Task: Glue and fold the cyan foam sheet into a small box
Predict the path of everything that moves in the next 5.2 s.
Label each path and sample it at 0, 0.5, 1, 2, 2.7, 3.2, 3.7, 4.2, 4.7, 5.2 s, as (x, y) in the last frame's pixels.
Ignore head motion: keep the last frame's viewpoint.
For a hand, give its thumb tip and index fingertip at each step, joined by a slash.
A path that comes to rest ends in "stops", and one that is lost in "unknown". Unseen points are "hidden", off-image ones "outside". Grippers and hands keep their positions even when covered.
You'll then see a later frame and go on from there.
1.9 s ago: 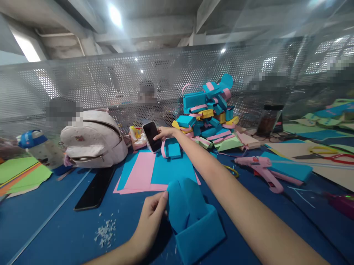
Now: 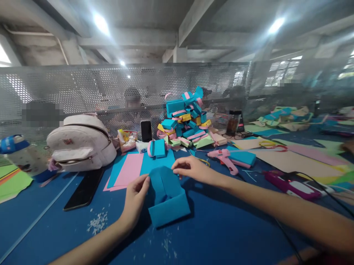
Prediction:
cyan foam box: (168, 196) (168, 193) (159, 182) (158, 180) (158, 180) (158, 180) (158, 179) (157, 179) stops
pink hot glue gun: (222, 156) (222, 156) (223, 156) (199, 180) (195, 183) (195, 182) (195, 180) (196, 183) (197, 183) (197, 180)
left hand: (152, 176)/(155, 181) (166, 183)/(166, 183) (159, 174)/(161, 175) (159, 183)/(163, 176) (159, 182)/(165, 176) (159, 182)/(165, 176) (157, 182)/(164, 176) (157, 182)/(163, 175) (155, 178)/(162, 174) (154, 178)/(160, 176)
right hand: (173, 172)/(173, 172) (194, 180)/(190, 177) (225, 165)/(225, 163) (200, 184)/(196, 189) (196, 186)/(196, 195) (196, 186)/(198, 197) (196, 184)/(200, 196) (196, 186)/(201, 197) (196, 186)/(203, 196) (196, 184)/(203, 194)

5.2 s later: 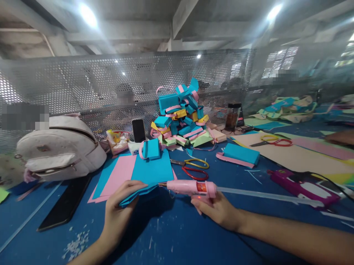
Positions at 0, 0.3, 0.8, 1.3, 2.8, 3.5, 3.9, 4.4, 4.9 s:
pink hot glue gun: (194, 189) (197, 186) (197, 197) (195, 198) (195, 188) (197, 186) (196, 186) (201, 174) (207, 150)
left hand: (140, 192)/(147, 189) (140, 192)/(147, 190) (142, 195)/(151, 190) (145, 198)/(154, 192) (140, 193)/(148, 190) (141, 190)/(146, 191) (141, 189)/(145, 191) (140, 189)/(144, 189) (139, 194)/(144, 195)
right hand: (191, 199)/(200, 210) (196, 196)/(195, 202) (201, 210)/(194, 213) (199, 210)/(195, 216) (196, 197)/(197, 209) (196, 195)/(192, 202) (196, 193)/(193, 201) (202, 182)/(193, 190) (204, 153)/(204, 155)

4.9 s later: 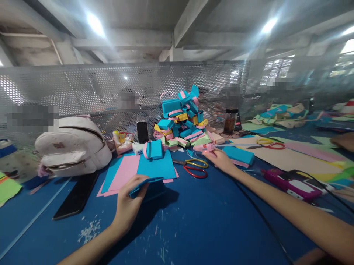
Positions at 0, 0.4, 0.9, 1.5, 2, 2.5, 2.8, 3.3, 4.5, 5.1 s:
cyan foam box: (149, 188) (148, 190) (150, 188) (159, 203) (161, 194) (157, 194) (157, 195) stops
left hand: (149, 183)/(153, 184) (147, 184)/(151, 183) (148, 182)/(151, 180) (152, 183)/(149, 178) (157, 187)/(151, 192) (157, 192)/(154, 197) (157, 194)/(155, 197) (156, 194)/(156, 196) (156, 196)/(156, 200) (155, 196)/(155, 199)
right hand: (204, 152)/(204, 154) (208, 156)/(211, 161) (218, 185)/(213, 175) (158, 178)/(161, 176) (166, 179)/(168, 178) (169, 186)/(168, 183) (170, 188)/(169, 186) (170, 189)/(170, 188) (169, 197)/(169, 193) (169, 195)/(168, 192)

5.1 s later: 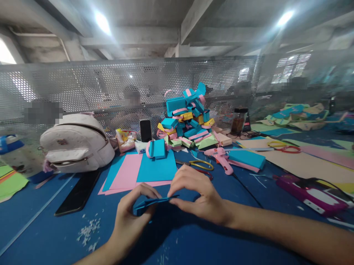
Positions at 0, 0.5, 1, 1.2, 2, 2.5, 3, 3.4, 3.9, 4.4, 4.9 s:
left hand: (156, 199)/(156, 204) (157, 199)/(157, 203) (157, 202)/(157, 207) (157, 201)/(157, 206) (153, 193)/(151, 201) (153, 193)/(150, 200) (152, 193)/(150, 201) (152, 192)/(149, 200) (150, 190)/(149, 196) stops
right hand: (170, 201)/(170, 198) (170, 202)/(170, 198) (171, 201)/(170, 198) (171, 200)/(170, 197) (172, 184)/(172, 185) (175, 180)/(173, 186) (172, 179)/(174, 182) (173, 181)/(173, 183) (170, 185)/(171, 184) (173, 183)/(171, 185) (173, 183)/(173, 184)

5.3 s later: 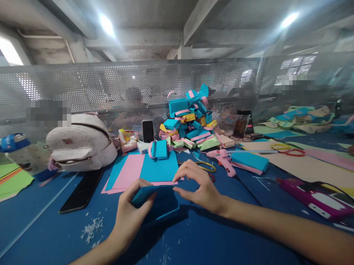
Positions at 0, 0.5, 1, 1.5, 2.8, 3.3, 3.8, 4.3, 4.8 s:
right hand: (174, 186)/(175, 183) (174, 186)/(175, 184) (175, 182)/(176, 183) (177, 178)/(176, 181) (177, 178)/(181, 185) (175, 178)/(176, 182) (174, 181)/(177, 184) (173, 179)/(172, 181) (176, 175)/(180, 185)

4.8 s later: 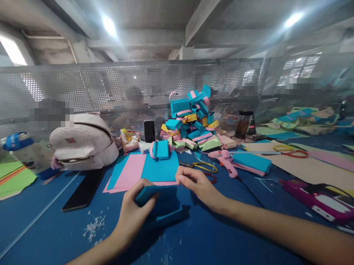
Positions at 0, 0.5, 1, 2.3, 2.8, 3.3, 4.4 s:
cyan foam box: (162, 205) (163, 206) (164, 207) (165, 209) (166, 209) (165, 211) (165, 220)
left hand: (158, 191)/(156, 196) (159, 194)/(157, 201) (160, 195)/(157, 203) (162, 199)/(161, 204) (160, 198)/(160, 203) (160, 196)/(158, 201) (164, 197)/(158, 200)
right hand: (178, 175)/(182, 185) (179, 176)/(187, 188) (178, 176)/(177, 187) (173, 187)/(173, 189) (173, 190)/(173, 189) (174, 185)/(174, 186) (176, 176)/(181, 183)

